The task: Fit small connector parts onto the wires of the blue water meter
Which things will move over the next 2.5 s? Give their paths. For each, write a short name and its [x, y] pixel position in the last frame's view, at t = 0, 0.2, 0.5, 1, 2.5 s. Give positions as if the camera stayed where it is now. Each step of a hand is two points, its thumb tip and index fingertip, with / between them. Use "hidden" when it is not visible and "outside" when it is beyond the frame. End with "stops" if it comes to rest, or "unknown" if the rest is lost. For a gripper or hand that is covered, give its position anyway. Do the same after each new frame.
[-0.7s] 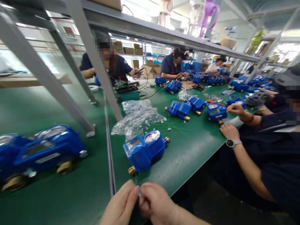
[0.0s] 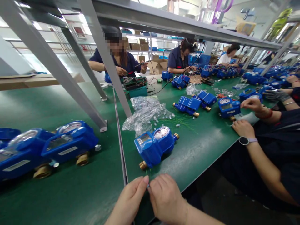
small seal with green wire: [149, 186] [149, 182] [149, 181] [150, 178] [149, 171]
left hand: [149, 178]/[149, 192] [150, 176]/[148, 189] [151, 176]/[149, 188] [151, 171]/[150, 183] [150, 163]/[150, 177]
right hand: [150, 190]/[149, 195] [153, 179]/[147, 190] [152, 183]/[148, 193] [154, 175]/[150, 185] [152, 175]/[151, 179]

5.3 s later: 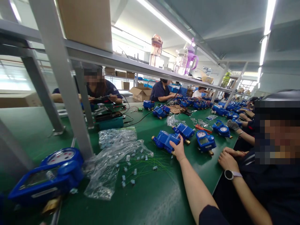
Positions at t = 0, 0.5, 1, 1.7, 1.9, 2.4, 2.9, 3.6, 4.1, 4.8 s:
blue water meter: hidden [174, 182] outside [148, 208] [153, 207] [151, 214] stops
small seal with green wire: hidden hidden hidden [187, 176] [223, 211] outside outside outside outside outside

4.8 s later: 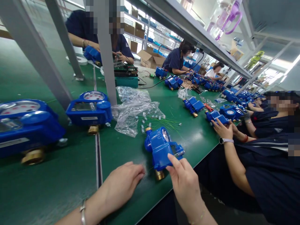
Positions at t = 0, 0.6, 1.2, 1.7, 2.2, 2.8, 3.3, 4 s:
blue water meter: [163, 148] [164, 146] [167, 141] stops
small seal with green wire: [168, 167] [171, 168] [187, 172] [184, 174] [183, 175] [179, 175] stops
left hand: [143, 172]/[143, 180] [141, 213]/outside [171, 175]/[170, 179] [173, 175]/[172, 180] [172, 177]/[171, 182] [171, 179]/[170, 185] [170, 175]/[169, 179] [170, 175]/[169, 180]
right hand: [170, 169]/[168, 156] [178, 167]/[171, 157] [192, 167]/[183, 164] [191, 173]/[183, 168] [187, 181]/[182, 169] [180, 185]/[182, 164] [180, 182]/[181, 167] [180, 178]/[181, 167]

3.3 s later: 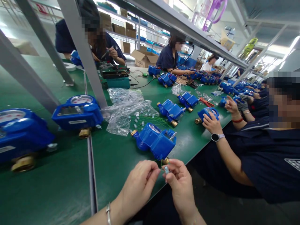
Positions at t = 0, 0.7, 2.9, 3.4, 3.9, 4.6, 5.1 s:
small seal with green wire: [166, 169] [167, 170] hidden hidden hidden [160, 178] [163, 170]

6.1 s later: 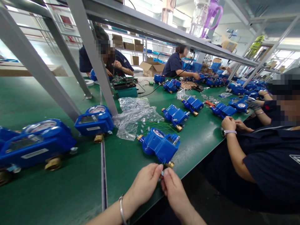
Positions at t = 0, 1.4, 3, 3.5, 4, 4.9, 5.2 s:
blue water meter: [160, 145] [160, 145] [159, 147] [129, 158] [132, 148] [136, 148] [136, 148]
small seal with green wire: [162, 173] [163, 165] [160, 166] hidden hidden hidden hidden
small seal with green wire: hidden hidden hidden hidden hidden [185, 161] [173, 174]
left hand: [163, 165]/[162, 177] [164, 157]/[163, 169] [153, 160]/[148, 149] [131, 178]/[123, 156] [122, 166]/[127, 146] [159, 179]/[164, 163] [153, 196]/[154, 208]
right hand: [166, 173]/[161, 180] [164, 167]/[162, 174] [180, 144]/[179, 136] [146, 173]/[141, 160] [143, 111]/[142, 110] [188, 166]/[184, 158] [186, 171]/[193, 159]

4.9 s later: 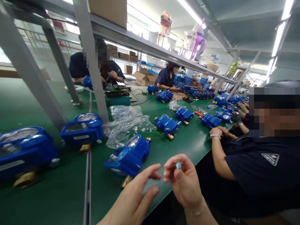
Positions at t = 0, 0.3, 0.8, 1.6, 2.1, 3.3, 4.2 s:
blue water meter: [130, 156] [130, 156] [130, 156] [138, 158] [132, 161] stops
small seal with green wire: [179, 166] [166, 185] [161, 184] [154, 180] [136, 173] [131, 174] [129, 175]
left hand: [154, 187]/[158, 171] [145, 209]/[146, 223] [134, 207]/[134, 224] [135, 168]/[131, 150] [113, 170]/[118, 168] [126, 191]/[131, 184] [126, 192]/[132, 182]
right hand: [181, 170]/[178, 163] [179, 180]/[185, 169] [153, 196]/[152, 196] [157, 182]/[155, 178] [139, 174]/[139, 174] [135, 173]/[134, 176] [134, 173]/[133, 177]

